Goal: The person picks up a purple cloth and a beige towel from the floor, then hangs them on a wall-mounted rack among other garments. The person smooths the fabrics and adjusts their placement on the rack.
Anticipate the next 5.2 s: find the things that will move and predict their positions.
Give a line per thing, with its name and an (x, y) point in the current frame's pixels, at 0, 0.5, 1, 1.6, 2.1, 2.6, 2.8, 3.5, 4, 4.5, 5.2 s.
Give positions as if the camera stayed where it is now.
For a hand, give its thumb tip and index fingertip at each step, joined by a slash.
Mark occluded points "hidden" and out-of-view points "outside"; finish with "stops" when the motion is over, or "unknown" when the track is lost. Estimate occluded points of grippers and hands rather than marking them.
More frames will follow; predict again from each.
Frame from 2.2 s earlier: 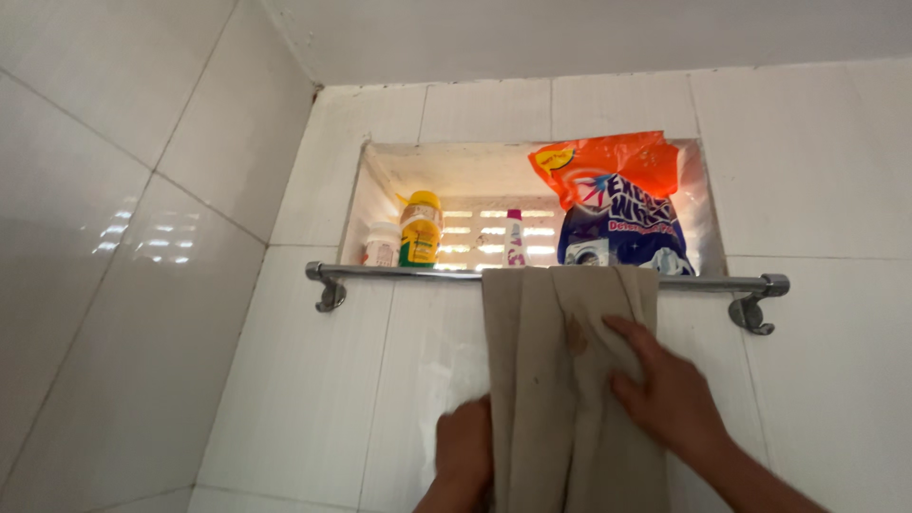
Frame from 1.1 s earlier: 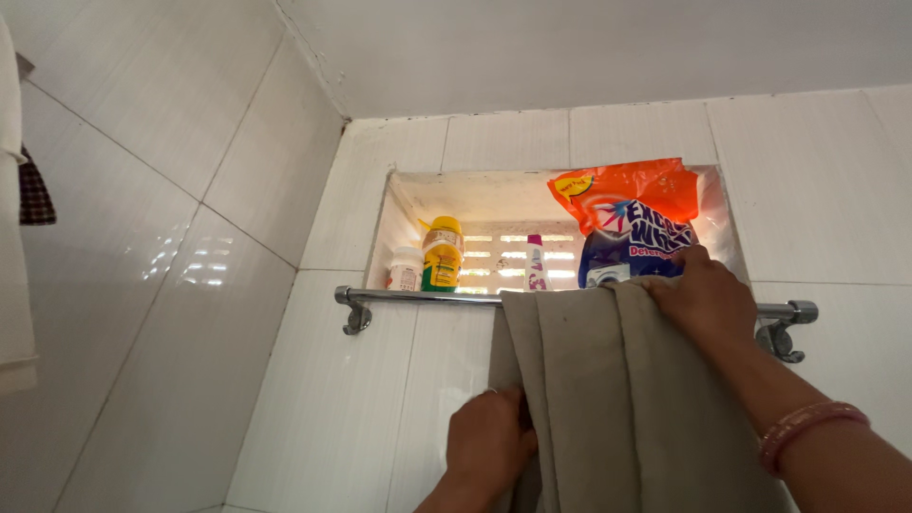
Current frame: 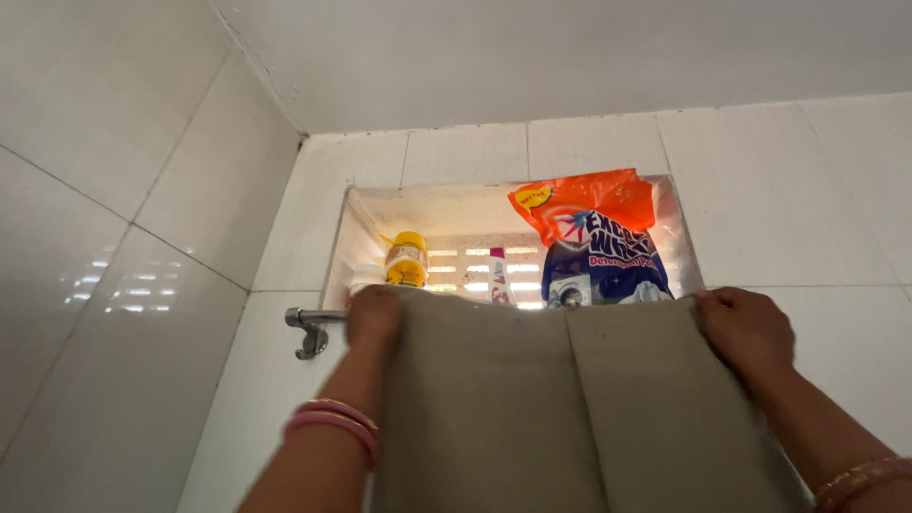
beige towel: (570, 410) (542, 403) (541, 402) (543, 400) (552, 398) (494, 376) (493, 376) (537, 412) (525, 406) (517, 406) (516, 394)
left hand: (390, 296)/(391, 296) (400, 305)/(369, 294) (388, 307)/(361, 291) (392, 312)/(367, 288) (411, 307)/(396, 282) (606, 287)/(587, 284) (641, 305)/(583, 280) (537, 269)/(523, 276) (477, 246)/(468, 256) (439, 278)/(410, 281) (415, 282)/(408, 275)
right hand: (700, 294)/(705, 301) (674, 305)/(697, 286) (692, 313)/(718, 280) (681, 318)/(727, 289) (670, 271)/(657, 251) (624, 229)/(610, 247) (612, 226)/(579, 243) (646, 340)/(629, 338) (620, 333)/(626, 347) (625, 306)/(622, 336) (602, 294)/(618, 304)

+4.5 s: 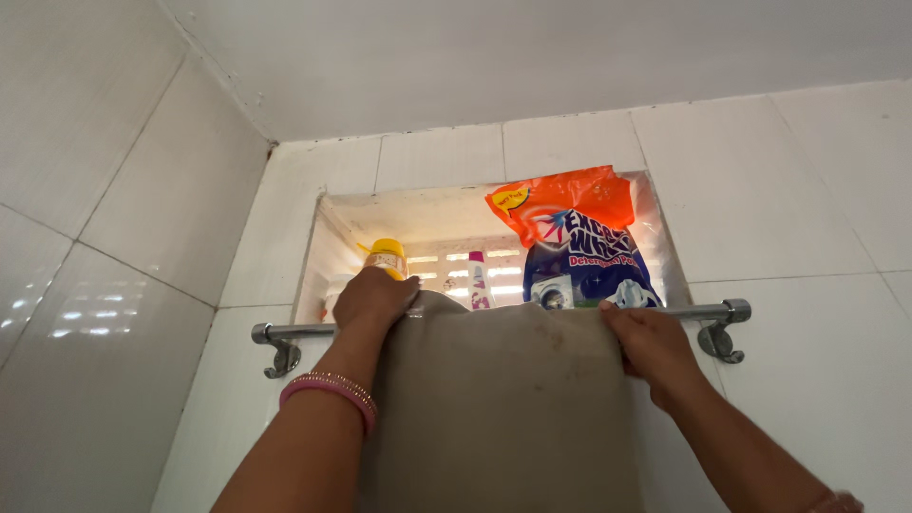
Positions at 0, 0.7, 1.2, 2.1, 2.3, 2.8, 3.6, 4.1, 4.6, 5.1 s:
beige towel: (499, 413) (498, 401) (459, 408) (485, 483) (484, 494) (468, 503) outside (450, 463) (447, 465) (443, 495)
left hand: (415, 284)/(385, 288) (391, 289)/(384, 282) (348, 289)/(337, 295) (354, 336)/(338, 343) (359, 366)/(327, 359) (342, 321)/(333, 325) (333, 369)/(327, 372) (329, 344)/(324, 352) (329, 344)/(324, 356) (347, 368)/(343, 386)
right hand: (604, 306)/(603, 336) (582, 294)/(598, 304) (574, 298)/(592, 308) (583, 339)/(591, 349) (575, 386)/(581, 384) (549, 330)/(559, 334) (559, 365)/(566, 367) (554, 340)/(558, 357) (547, 359)/(564, 366) (546, 367)/(547, 379)

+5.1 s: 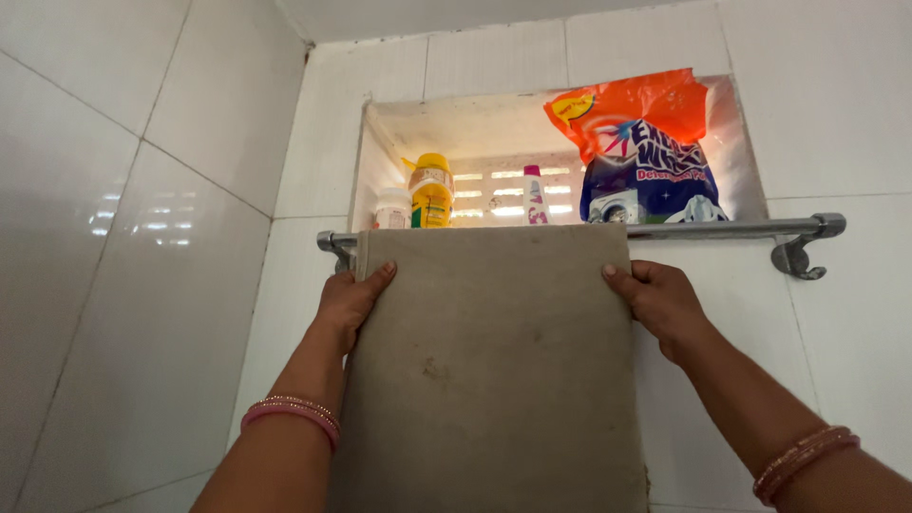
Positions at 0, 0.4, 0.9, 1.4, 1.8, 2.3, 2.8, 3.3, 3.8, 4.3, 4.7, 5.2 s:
beige towel: (492, 382) (489, 396) (481, 417) (492, 435) (479, 452) outside outside outside outside outside outside (466, 455)
left hand: (394, 264)/(389, 282) (404, 320)/(391, 331) (395, 404)/(376, 407) outside outside outside outside outside outside outside outside (431, 383)/(419, 329)
right hand: (602, 266)/(599, 279) (593, 309)/(595, 319) (581, 407)/(588, 416) outside outside outside outside outside outside outside outside (543, 352)/(537, 326)

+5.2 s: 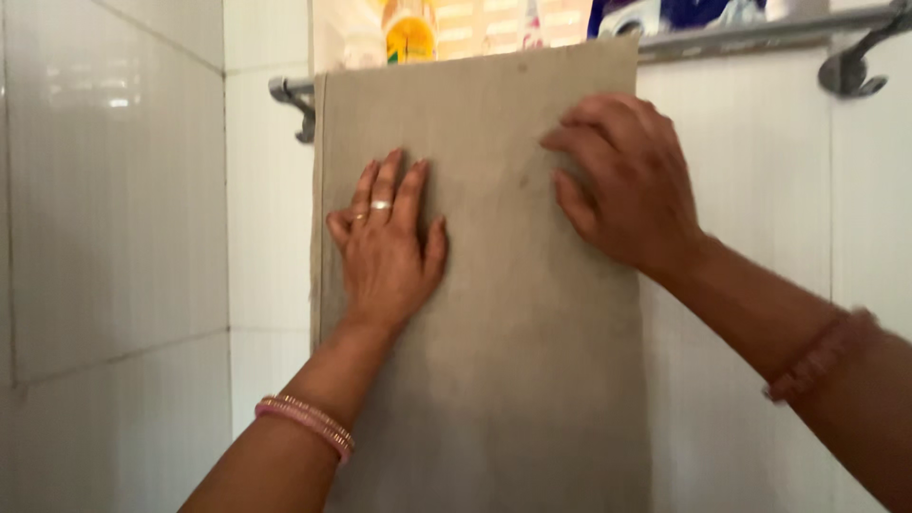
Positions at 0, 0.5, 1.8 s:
beige towel: (480, 296) (477, 252) (497, 205)
left hand: (436, 222)/(418, 162) (481, 193)/(475, 137) (439, 262)/(440, 253)
right hand: (560, 176)/(553, 144) (525, 196)/(510, 131) (464, 234)/(428, 184)

